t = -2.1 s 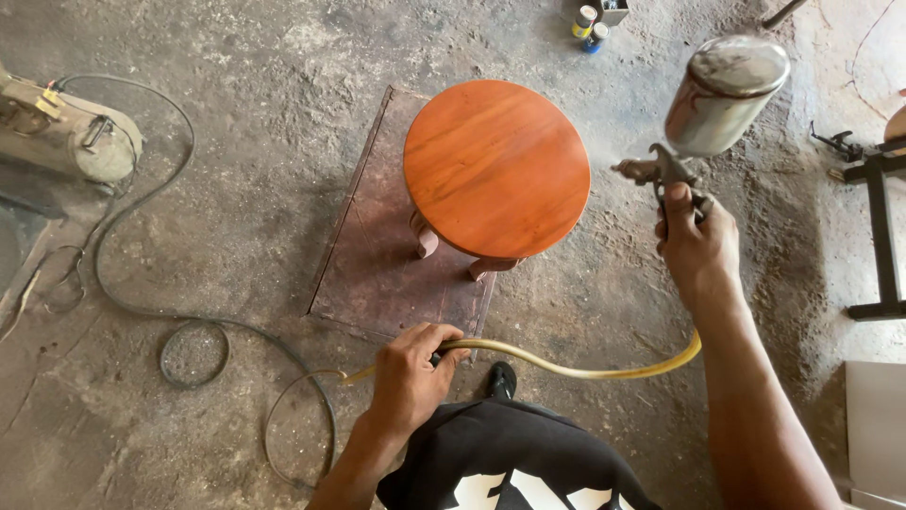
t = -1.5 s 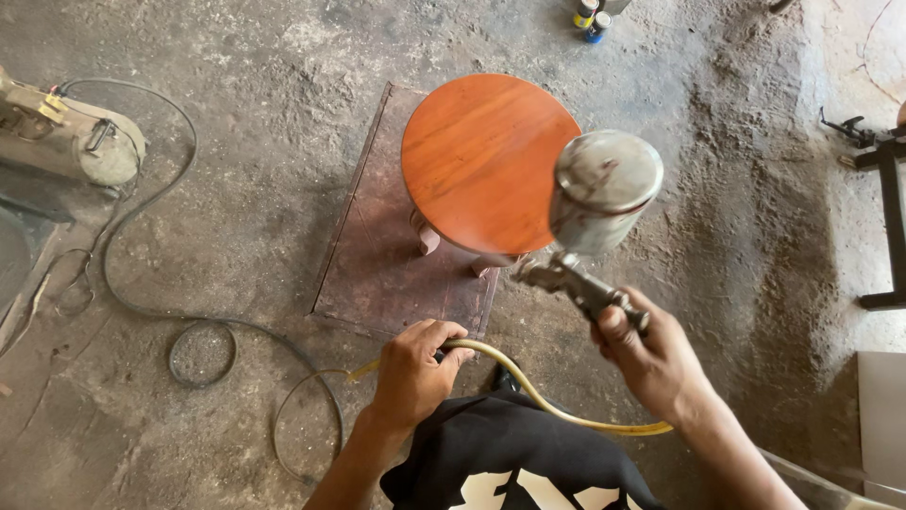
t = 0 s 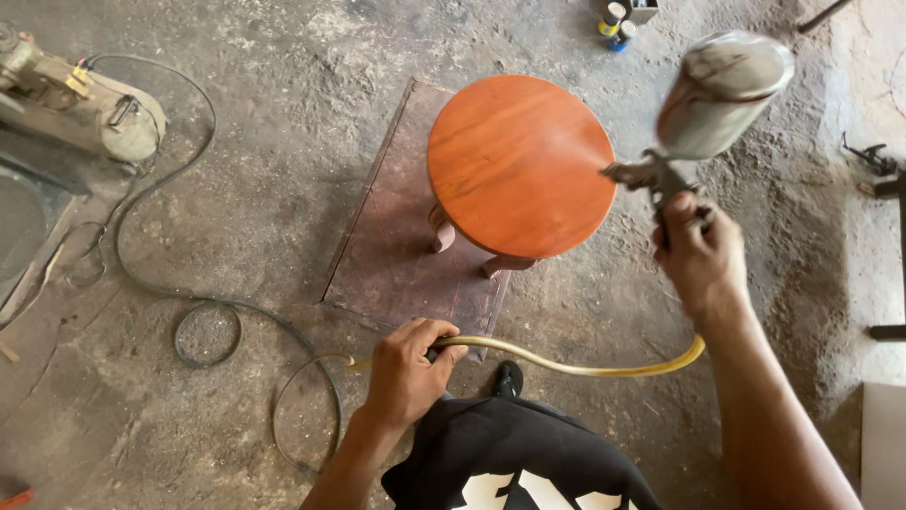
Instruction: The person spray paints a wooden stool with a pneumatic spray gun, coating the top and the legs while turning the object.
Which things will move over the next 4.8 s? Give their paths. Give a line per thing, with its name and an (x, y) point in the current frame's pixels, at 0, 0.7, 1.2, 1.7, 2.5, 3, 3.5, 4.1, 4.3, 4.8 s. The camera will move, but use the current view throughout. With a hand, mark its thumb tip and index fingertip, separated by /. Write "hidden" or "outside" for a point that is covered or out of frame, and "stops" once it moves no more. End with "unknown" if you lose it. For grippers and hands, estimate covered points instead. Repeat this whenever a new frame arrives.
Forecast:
metal spray gun with paint cup: (691, 142) (574, 151) (644, 85) (538, 93) (706, 127) (733, 262) (637, 282) (617, 334) (586, 293) (548, 264)
yellow air hose: (524, 354) (483, 355) (494, 338) (479, 336) (541, 350) (620, 375) (598, 373) (522, 452) (526, 420) (501, 356)
left hand: (463, 348)/(452, 330) (430, 335)/(418, 322) (435, 337)/(425, 325) (425, 328)/(413, 318) (490, 342)/(476, 333) (592, 366)/(578, 365) (582, 381)/(575, 369) (560, 363)/(561, 369) (550, 359)/(551, 368) (541, 314)/(537, 322)
right hand: (679, 193)/(664, 228) (585, 205)/(571, 250) (644, 117)/(626, 166) (553, 136)/(546, 176) (717, 185)/(669, 209) (738, 319)/(703, 312) (651, 321)/(634, 320) (614, 335)/(598, 331) (600, 312)/(581, 308) (556, 298)/(547, 298)

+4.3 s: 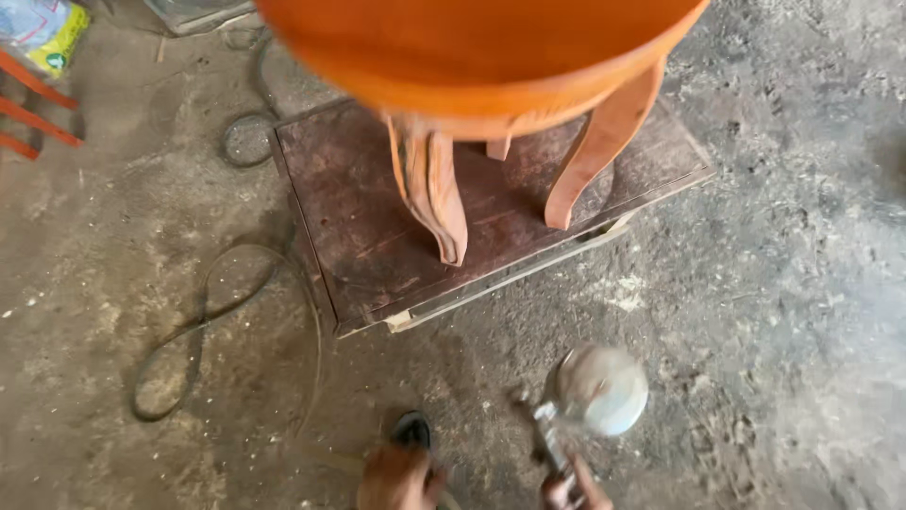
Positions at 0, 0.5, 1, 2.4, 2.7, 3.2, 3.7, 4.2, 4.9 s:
metal spray gun with paint cup: (578, 404) (566, 318) (560, 327) (642, 225) (595, 232) (601, 216) (661, 175) (580, 194) (637, 170)
yellow air hose: (340, 462) (395, 362) (460, 400) (466, 411) (466, 411) (471, 409) (459, 415) (463, 409) (471, 412)
left hand: (453, 440)/(442, 451) (493, 367)/(480, 373) (544, 412)/(544, 392) (475, 315)/(467, 315) (483, 315)/(474, 312) (487, 308)/(477, 311) (465, 314)/(457, 318) (475, 305)/(465, 314) (479, 311)/(468, 319)
right hand: (567, 445)/(554, 420) (536, 374)/(529, 369) (545, 394)/(545, 385) (585, 292)/(597, 282) (559, 291)/(580, 285) (565, 278)/(585, 274) (585, 250)/(608, 243) (541, 258)/(567, 259) (584, 234)/(600, 241)

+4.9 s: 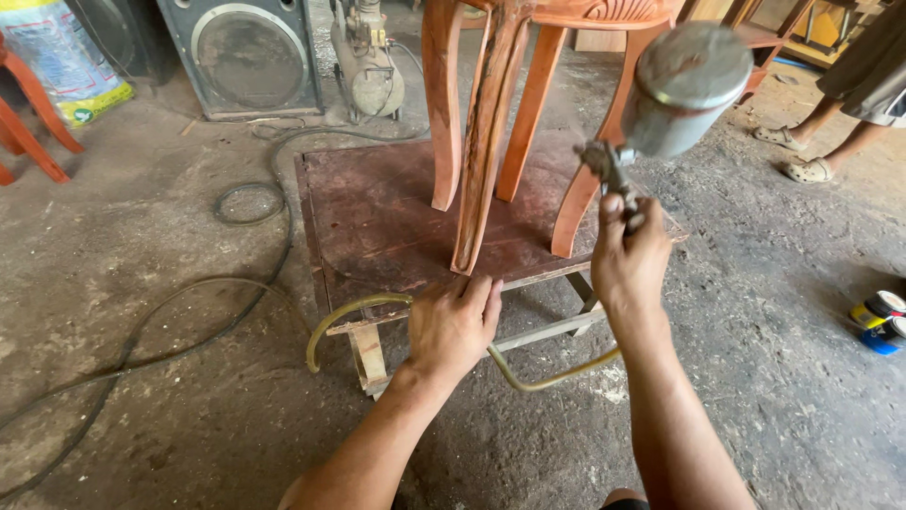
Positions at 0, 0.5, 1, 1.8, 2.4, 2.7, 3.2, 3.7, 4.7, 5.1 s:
metal spray gun with paint cup: (654, 130) (641, 136) (666, 204) (658, 281) (612, 292) (622, 301) (643, 271) (773, 212) (530, 207) (562, 164)
round wooden stool with carved apron: (527, 92) (527, 92) (527, 92) (535, 34) (525, 55) (533, 40) (520, 67) stops
yellow air hose: (501, 364) (508, 366) (510, 382) (451, 415) (451, 415) (451, 415) (451, 415) (519, 449) (485, 353) (476, 333)
left hand: (497, 285)/(484, 296) (501, 283)/(489, 294) (509, 296)/(500, 302) (513, 7)/outside outside outside (537, 32)/(527, 30) (429, 439)/(434, 434) (465, 323)/(459, 306) (459, 310)/(449, 294)
right hand: (609, 193)/(617, 220) (601, 206)/(612, 235) (631, 269)/(616, 286) (635, 346)/(614, 350) (595, 354)/(582, 353) (604, 361)/(594, 359) (622, 336)/(610, 333) (736, 294)/(685, 293) (517, 262)/(538, 274) (532, 225)/(554, 247)

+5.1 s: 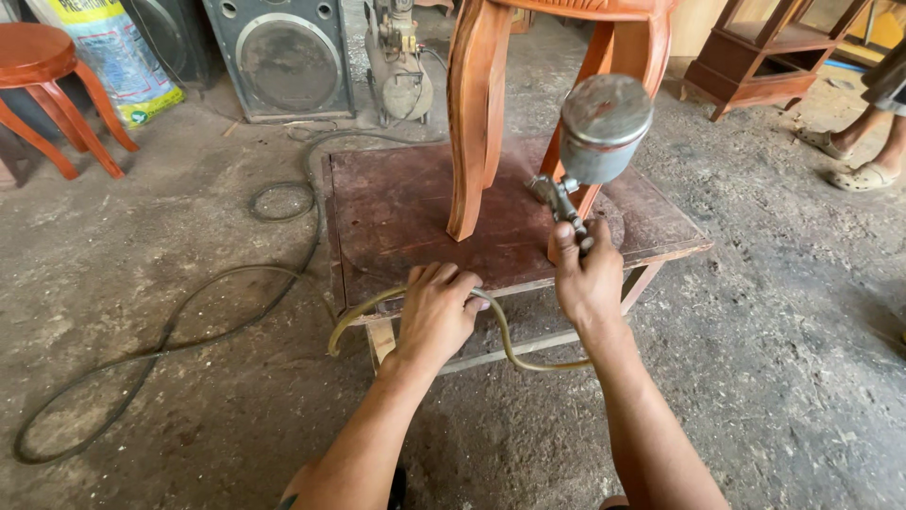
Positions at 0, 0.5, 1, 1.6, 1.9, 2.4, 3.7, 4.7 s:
metal spray gun with paint cup: (587, 163) (613, 93) (558, 166) (576, 147) (608, 91) (601, 101) (565, 152) (642, 104)
yellow air hose: (501, 320) (504, 302) (506, 315) (504, 312) (504, 296) (506, 300) (510, 315) (496, 298)
right hand: (557, 221)/(578, 244) (570, 168)/(587, 182) (537, 219)/(561, 234) (543, 205)/(568, 226) (560, 159)/(582, 171) (556, 168)/(582, 184) (537, 208)/(563, 227) (596, 196)/(597, 204)

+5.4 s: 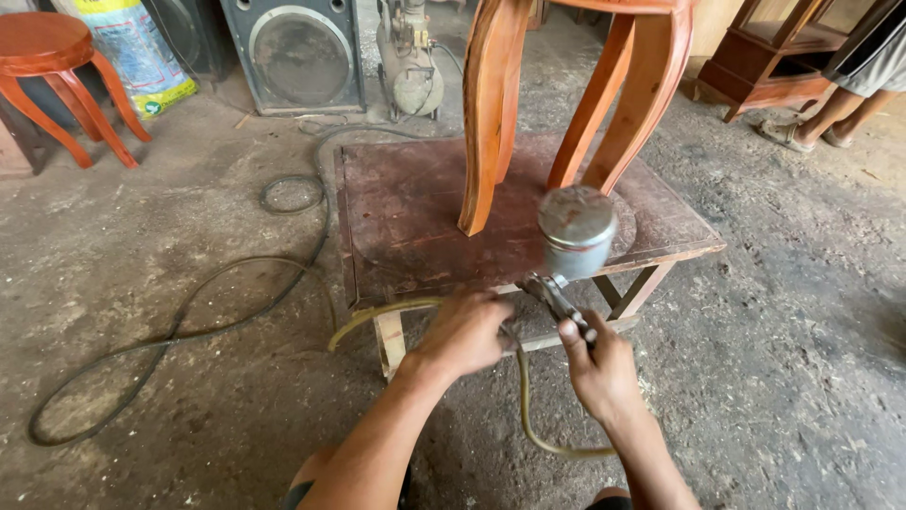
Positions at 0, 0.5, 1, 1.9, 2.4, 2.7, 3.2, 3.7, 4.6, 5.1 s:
metal spray gun with paint cup: (569, 262) (680, 206) (603, 230) (695, 339) (627, 263) (600, 216) (546, 216) (527, 209) (522, 211) (537, 181)
round wooden stool with carved apron: (563, 78) (563, 78) (563, 78) (559, 50) (512, 51) (503, 53) (517, 47) (521, 44) (513, 65) (512, 64)
yellow air hose: (521, 361) (523, 343) (490, 392) (496, 455) stops
left hand: (508, 338)/(509, 328) (499, 329)/(498, 320) (501, 318)/(489, 316) (577, 129)/(554, 102) (426, 126)/(419, 97) (426, 162)/(411, 160) (439, 201)/(421, 203) (454, 180)/(432, 192) stops
right hand: (562, 325)/(573, 330) (639, 284)/(629, 270) (583, 290)/(574, 301) (674, 389)/(640, 393) (600, 327)/(601, 311) (567, 283)/(572, 272) (526, 275)/(536, 266) (509, 265)/(523, 262) (512, 269)/(533, 276) (521, 243)/(542, 253)

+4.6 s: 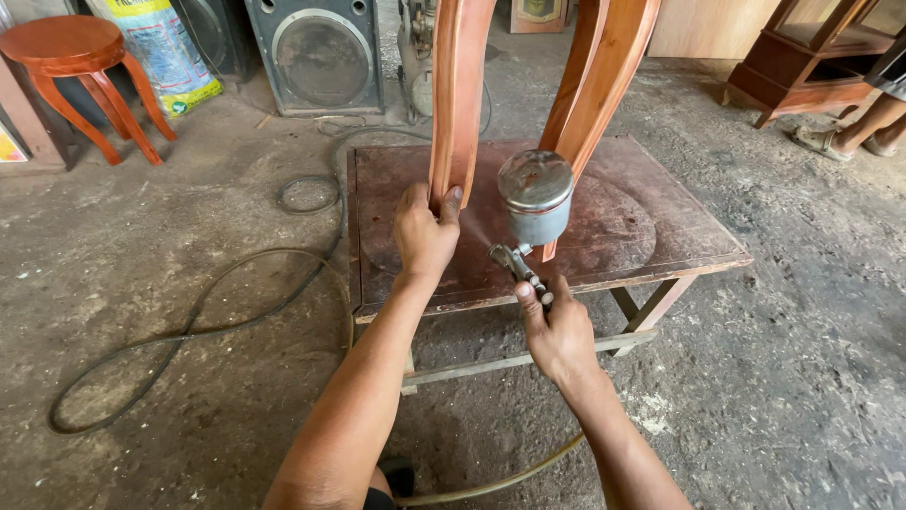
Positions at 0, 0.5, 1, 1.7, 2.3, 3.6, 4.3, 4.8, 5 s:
metal spray gun with paint cup: (531, 224) (547, 194) (552, 174) (574, 107) (565, 108) (605, 45) (539, 176) (565, 214) (650, 197)
round wooden stool with carved apron: (521, 74) (520, 72) (522, 66) (515, 62) (514, 65) (516, 68) (514, 73) (543, 83) (556, 92)
left hand: (457, 189)/(434, 205) (457, 190)/(433, 204) (456, 197)/(433, 210) (452, 205)/(430, 214) (453, 202)/(431, 212) (454, 208)/(432, 216) (455, 211)/(433, 220) (489, 235)/(470, 233) (508, 238)/(480, 238)
right hand: (518, 284)/(541, 291) (527, 258)/(551, 268) (532, 236)/(556, 254) (543, 178)/(563, 193) (532, 182)/(556, 201) (559, 119)/(580, 144) (523, 242)/(553, 258) (541, 275)/(566, 277) (596, 265)/(618, 258)

